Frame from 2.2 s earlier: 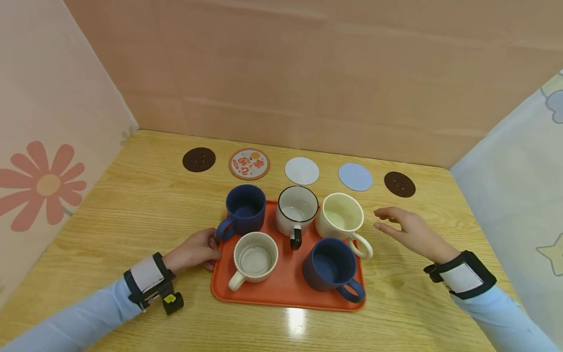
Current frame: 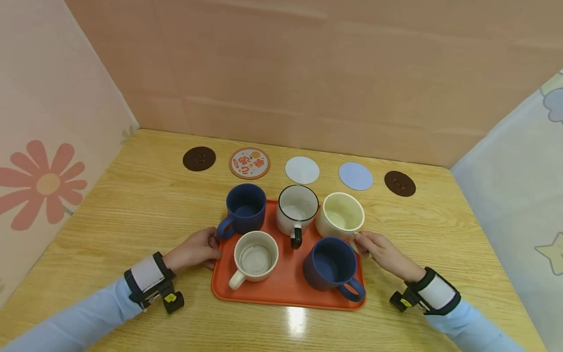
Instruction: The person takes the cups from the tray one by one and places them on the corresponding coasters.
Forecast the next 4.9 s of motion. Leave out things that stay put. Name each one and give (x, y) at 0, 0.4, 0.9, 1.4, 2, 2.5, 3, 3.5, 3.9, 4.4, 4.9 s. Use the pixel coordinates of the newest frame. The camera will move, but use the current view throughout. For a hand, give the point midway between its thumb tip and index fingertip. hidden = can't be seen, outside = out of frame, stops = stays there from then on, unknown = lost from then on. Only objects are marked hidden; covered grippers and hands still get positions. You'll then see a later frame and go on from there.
pale yellow mug: (340, 217) (341, 216) (340, 216) (362, 199) (383, 186) (396, 178) (406, 174) (414, 170) stops
right hand: (365, 247) (365, 243) (371, 238) (393, 223) (411, 210) (424, 200) (432, 194) (438, 189) (439, 188) (437, 187) (434, 189)

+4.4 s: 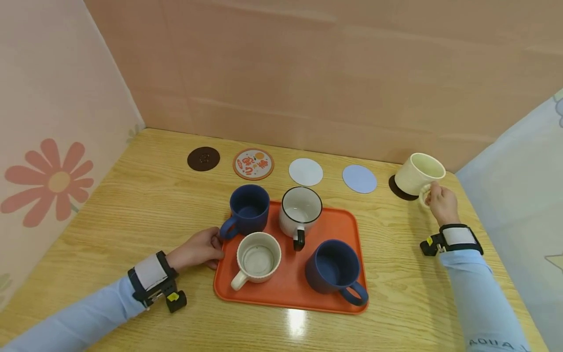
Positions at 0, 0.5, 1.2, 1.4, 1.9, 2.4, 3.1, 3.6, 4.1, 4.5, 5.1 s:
right hand: (442, 191) (439, 192) (434, 195) (438, 195) (440, 196) (423, 216) (396, 235) (385, 246) (375, 266) (371, 275) (361, 294)

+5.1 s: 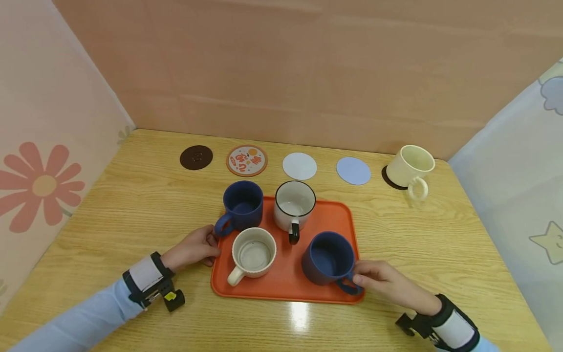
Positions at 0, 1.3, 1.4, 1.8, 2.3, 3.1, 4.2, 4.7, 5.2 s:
dark blue mug: (329, 258) (329, 256) (329, 256) (334, 250) (342, 229) (357, 194) (366, 165) (369, 157) (368, 155)
right hand: (356, 284) (364, 282) (365, 281) (373, 270) (380, 247) (393, 213) (397, 178) (397, 168) (393, 164)

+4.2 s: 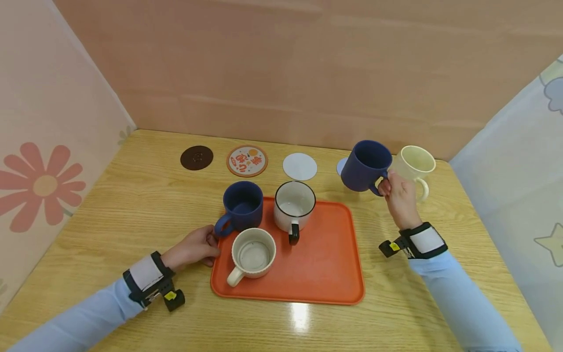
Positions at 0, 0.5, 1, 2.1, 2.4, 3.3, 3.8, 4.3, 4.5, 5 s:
right hand: (398, 179) (397, 169) (394, 164) (386, 169) (390, 168) (366, 183) (357, 195) (344, 212) (341, 220) (327, 230)

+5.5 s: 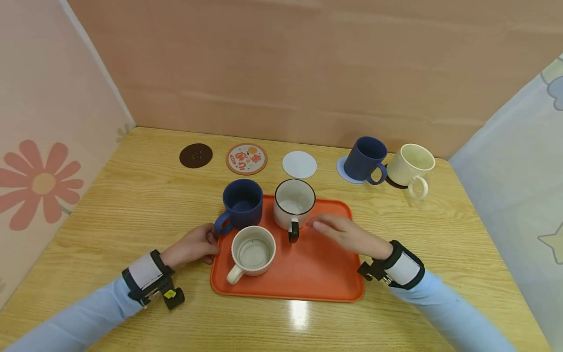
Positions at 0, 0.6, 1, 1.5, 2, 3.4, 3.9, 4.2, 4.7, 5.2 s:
white mug with black rim and handle: (295, 203) (295, 203) (295, 203) (294, 204) (294, 203) (303, 179) (306, 167) (305, 158) (308, 151) (308, 147)
right hand: (315, 229) (306, 229) (298, 233) (292, 234) (292, 234) (321, 204) (325, 189) (323, 179) (325, 168) (323, 160)

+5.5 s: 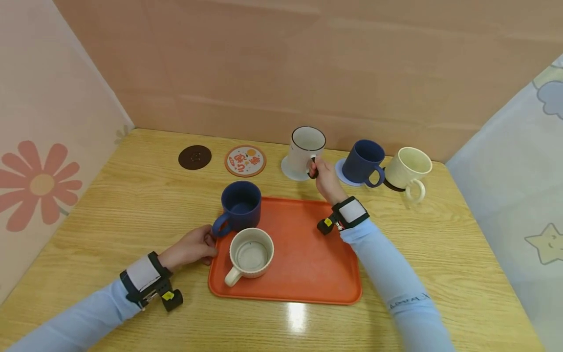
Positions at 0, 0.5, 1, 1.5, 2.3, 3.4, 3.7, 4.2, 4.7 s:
left hand: (220, 250) (220, 250) (220, 249) (220, 250) (220, 250) (221, 249) (221, 230) (229, 225) (232, 227)
right hand: (319, 161) (315, 164) (312, 167) (317, 182) (334, 199) (343, 207) stops

